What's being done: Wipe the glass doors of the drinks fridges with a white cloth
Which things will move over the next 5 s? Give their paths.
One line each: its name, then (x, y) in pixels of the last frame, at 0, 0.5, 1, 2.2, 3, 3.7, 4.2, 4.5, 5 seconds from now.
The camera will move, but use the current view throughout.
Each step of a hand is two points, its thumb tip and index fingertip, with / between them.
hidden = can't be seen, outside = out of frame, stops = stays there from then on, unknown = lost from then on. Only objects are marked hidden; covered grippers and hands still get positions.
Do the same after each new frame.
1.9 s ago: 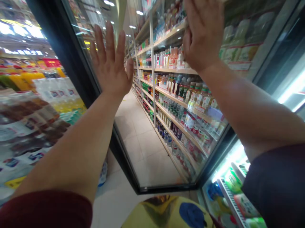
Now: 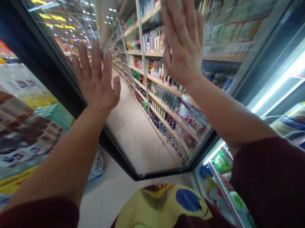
white patterned cloth: (180, 39) (164, 47) (153, 100) (131, 116) (142, 115) (150, 109) (145, 114) (144, 123) (154, 109)
left hand: (125, 80)/(109, 51) (120, 80)/(112, 54) (120, 83)/(108, 52) (129, 116)/(134, 100) (133, 106)/(137, 101) (120, 101)/(137, 85) (133, 102)/(137, 100) (132, 99)/(137, 100) (131, 99)/(138, 85)
right hand: (169, 40)/(163, 6) (161, 75)/(154, 31) (160, 101)/(147, 84) (138, 112)/(146, 97) (155, 102)/(149, 105) (153, 94)/(150, 94) (147, 95)/(145, 98) unknown

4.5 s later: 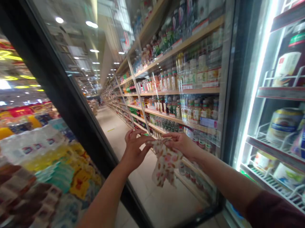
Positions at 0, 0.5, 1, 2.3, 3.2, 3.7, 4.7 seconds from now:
white patterned cloth: (165, 161) (171, 146) (175, 157) (156, 158) (177, 112) (179, 112) (196, 73)
left hand: (150, 142)/(154, 141) (152, 144)/(152, 129) (147, 142)/(151, 144) (153, 145)/(154, 146) (153, 140)/(158, 137) (127, 85)/(114, 63) (124, 83)/(113, 63)

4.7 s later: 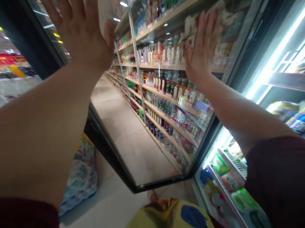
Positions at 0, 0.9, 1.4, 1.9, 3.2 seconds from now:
white patterned cloth: (203, 33) (183, 6) (160, 26) (171, 22) (174, 16)
left hand: (106, 24)/outside (116, 23)/outside (117, 26)/outside (115, 24)/outside (112, 24)/outside
right hand: (188, 40)/(205, 15) outside outside/(148, 1) (143, 33)/outside (154, 20)/outside

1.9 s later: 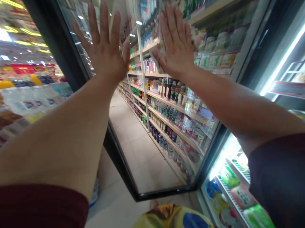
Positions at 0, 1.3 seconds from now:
white patterned cloth: (179, 39) (182, 34)
right hand: (154, 49)/(161, 14) (164, 38)/(165, 2)

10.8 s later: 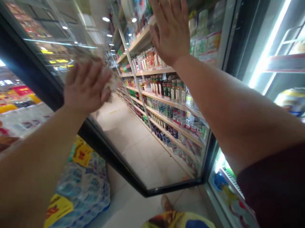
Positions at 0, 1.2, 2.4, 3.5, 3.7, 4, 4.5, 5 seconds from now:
white patterned cloth: (94, 73) (100, 54) (60, 9) (128, 57) outside (118, 29) outside outside
left hand: (109, 92)/(108, 73) (118, 77)/(111, 50) (94, 38)/outside (133, 77)/(141, 60) (103, 34)/outside (132, 62)/(136, 35) (113, 49)/(113, 19) (86, 38)/outside

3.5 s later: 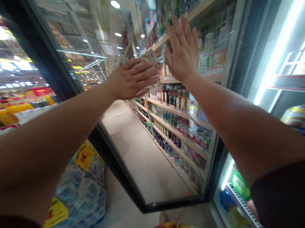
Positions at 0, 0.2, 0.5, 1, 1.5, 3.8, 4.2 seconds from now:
white patterned cloth: (143, 70) (101, 25) (138, 49) (117, 28) (85, 22) (123, 49) (94, 53)
left hand: (145, 87)/(153, 73) (125, 52)/(117, 23) (146, 74)/(152, 53) (131, 64)/(134, 41) (111, 55)/(101, 21) (144, 68)/(146, 41) (116, 70)/(106, 41)
right hand: (170, 52)/(166, 25) (169, 50)/(166, 24) (170, 50)/(167, 24) (172, 49)/(166, 24) (171, 50)/(160, 25) (176, 49)/(171, 23) (177, 50)/(171, 21)

